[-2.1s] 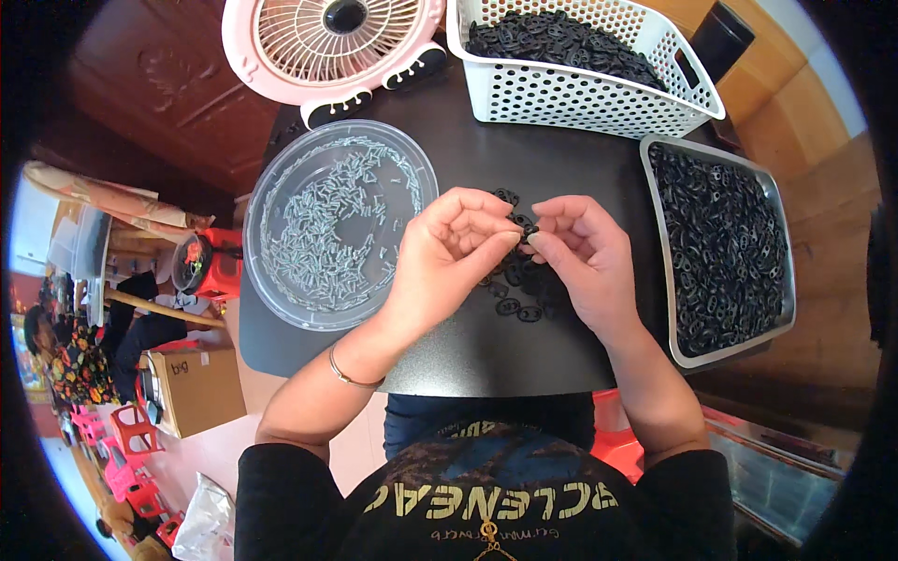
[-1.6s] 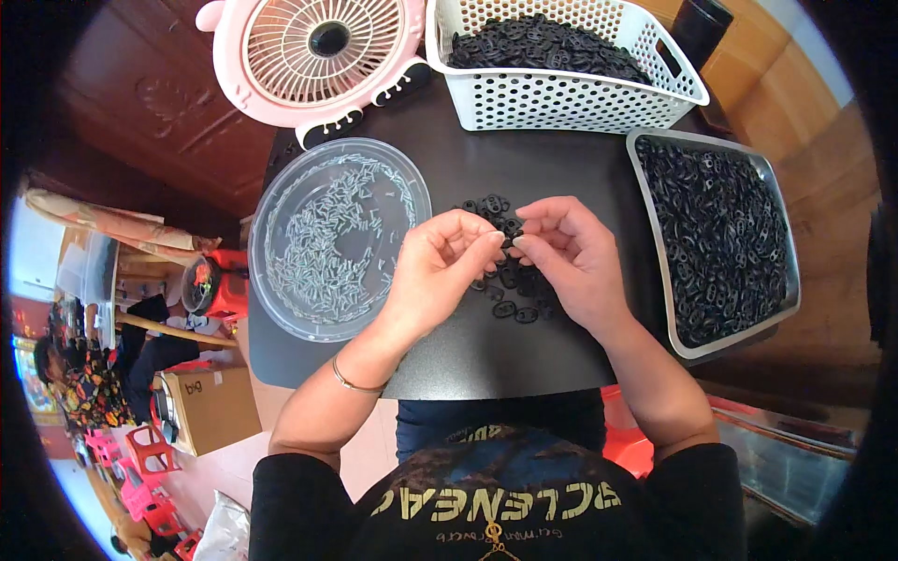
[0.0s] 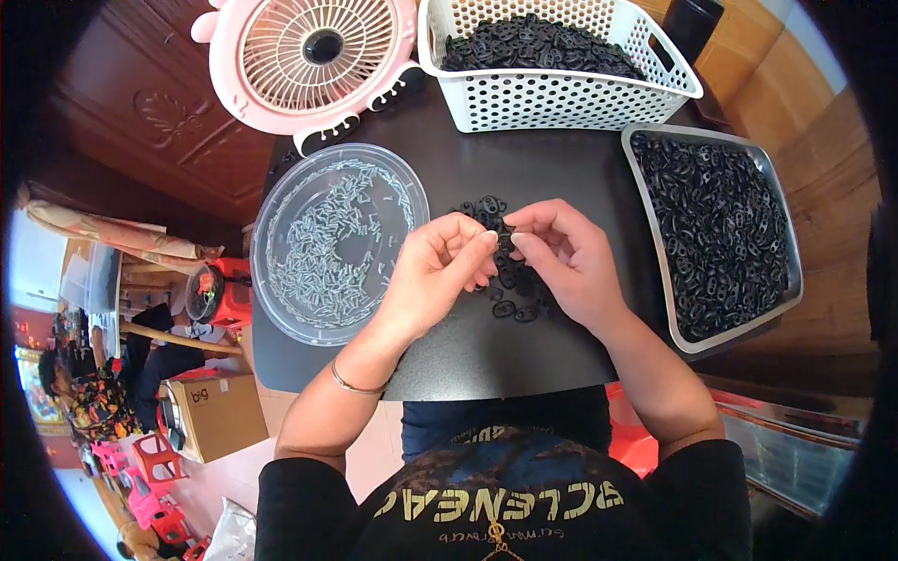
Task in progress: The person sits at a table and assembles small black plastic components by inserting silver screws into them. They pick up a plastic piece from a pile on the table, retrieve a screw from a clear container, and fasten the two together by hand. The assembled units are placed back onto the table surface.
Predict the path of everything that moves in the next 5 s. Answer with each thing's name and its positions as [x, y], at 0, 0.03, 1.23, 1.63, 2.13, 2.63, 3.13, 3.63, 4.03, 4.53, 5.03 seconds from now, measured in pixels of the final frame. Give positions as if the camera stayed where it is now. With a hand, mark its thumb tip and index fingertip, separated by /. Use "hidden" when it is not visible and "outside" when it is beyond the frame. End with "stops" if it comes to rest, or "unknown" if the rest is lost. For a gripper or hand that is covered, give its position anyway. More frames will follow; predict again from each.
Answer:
black oval plastic buckle piece: [504, 233] [503, 233] [505, 233] [509, 233] [533, 216] [534, 219] [517, 243] [520, 232] stops
black oval plastic ring: hidden hidden hidden hidden hidden [500, 266] [500, 249] [493, 236] [497, 227] [503, 232] [503, 232]
left hand: [491, 236]/[490, 251] [491, 236]/[490, 251] [493, 237]/[492, 248] [503, 249]/[502, 243] [499, 287]/[509, 263] [499, 279]/[494, 265] [498, 260]/[493, 248] [486, 241]/[483, 227] [484, 237]/[478, 221] [490, 241]/[486, 221] [493, 245]/[488, 228]
right hand: [523, 240]/[514, 222] [522, 241]/[513, 224] [517, 242]/[511, 223] [526, 230]/[515, 216] [542, 211]/[531, 202] [533, 226]/[528, 211] [522, 249]/[517, 234] [524, 239]/[518, 222] [525, 238]/[517, 218] [523, 243]/[520, 223] [520, 245]/[521, 222]

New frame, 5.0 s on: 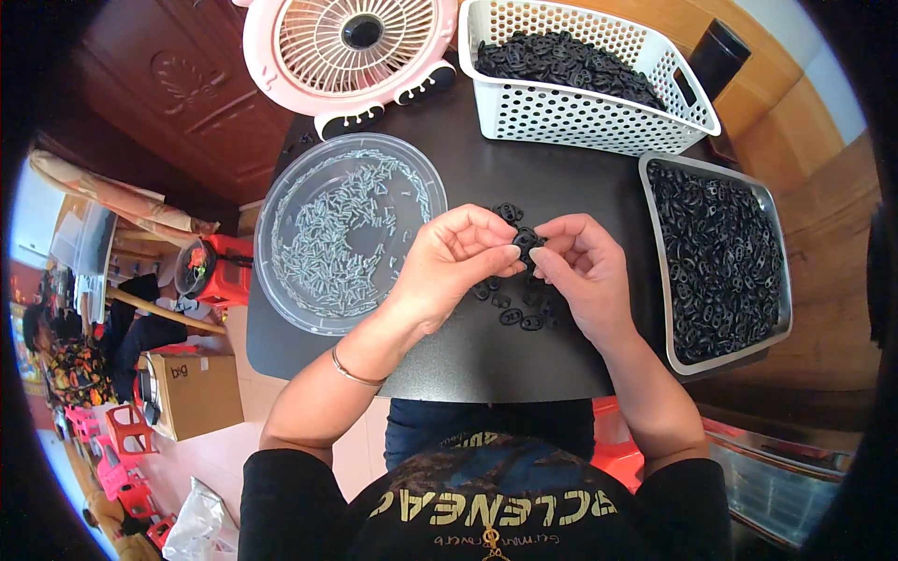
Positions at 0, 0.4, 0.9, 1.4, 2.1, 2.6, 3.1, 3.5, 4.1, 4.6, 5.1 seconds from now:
black oval plastic buckle piece: [535, 243] [534, 243] [530, 245] [521, 251] [522, 257] [526, 260] [528, 262] [559, 53] hidden hidden hidden
black oval plastic ring: [523, 240] [525, 242] [528, 244] [520, 251] [521, 257] [525, 260] [527, 262] [559, 53] hidden hidden hidden
left hand: [513, 251]/[510, 234] [514, 254]/[513, 241] [508, 246]/[514, 237] [504, 240]/[507, 231] [509, 249]/[505, 232] [508, 256]/[506, 234] [509, 258]/[508, 230] [402, 196]/[401, 179] [371, 190]/[382, 180] stops
right hand: [538, 255]/[541, 233] [539, 255]/[541, 235] [532, 261]/[531, 231] [520, 269]/[518, 232] [517, 272]/[516, 244] [519, 272]/[519, 247] [519, 275]/[519, 248] [540, 77]/[559, 55] [550, 184]/[546, 164] [546, 202]/[540, 189] [538, 211]/[532, 200]

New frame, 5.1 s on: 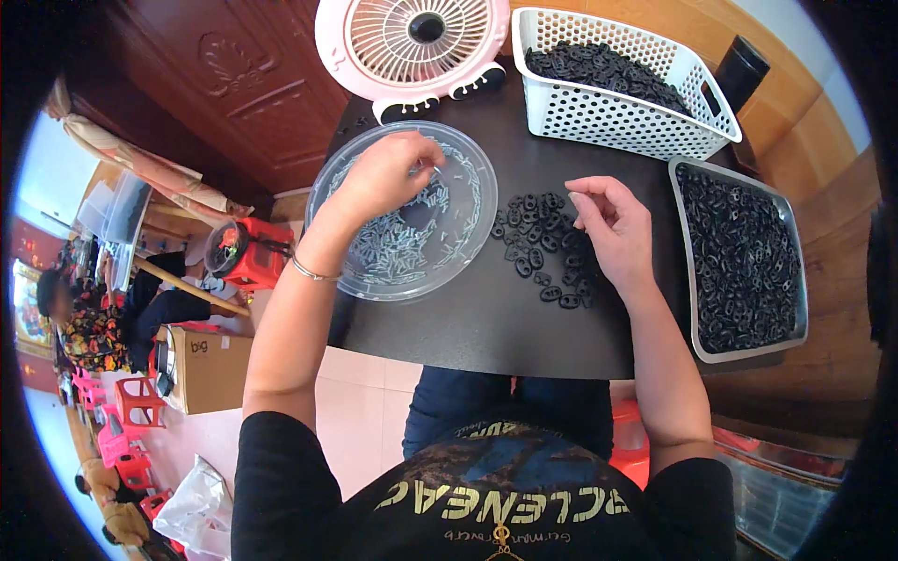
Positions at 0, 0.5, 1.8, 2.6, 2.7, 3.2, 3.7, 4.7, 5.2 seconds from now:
small silver screw: [436, 170] hidden [532, 204] [544, 213] [545, 213] [544, 214] [548, 220] hidden hidden
left hand: [428, 174]/[435, 164] [431, 185]/[440, 177] [526, 207]/[528, 198] [533, 213]/[532, 186] [533, 213]/[532, 186] [534, 213]/[533, 183] [540, 222]/[538, 187] [537, 213]/[542, 206] [536, 215]/[541, 200]
right hand: [578, 198]/[573, 189] [577, 199]/[574, 191] [564, 235]/[562, 222] [558, 224]/[559, 218] [558, 224]/[560, 218] [558, 224]/[560, 219] [556, 225]/[556, 225] [563, 217]/[561, 203] [561, 224]/[559, 212]

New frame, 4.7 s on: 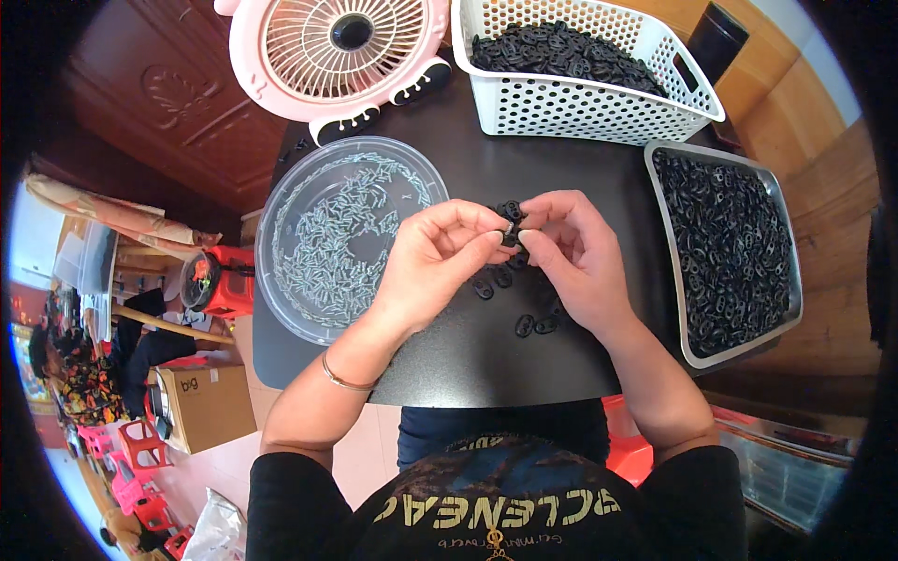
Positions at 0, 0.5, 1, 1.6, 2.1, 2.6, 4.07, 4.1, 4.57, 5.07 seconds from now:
black oval plastic buckle piece: [511, 236] [503, 236] [508, 241] [507, 236] [509, 239] [514, 233] [528, 221] [529, 221] [532, 228] [526, 223]
left hand: [496, 235]/[502, 226] [495, 238]/[499, 220] [497, 243]/[501, 230] [493, 238]/[499, 223] [498, 242]/[504, 228] [501, 238]/[499, 225] [516, 282]/[514, 264] [515, 280]/[514, 263] [502, 230]/[505, 220] [495, 225]/[504, 203]

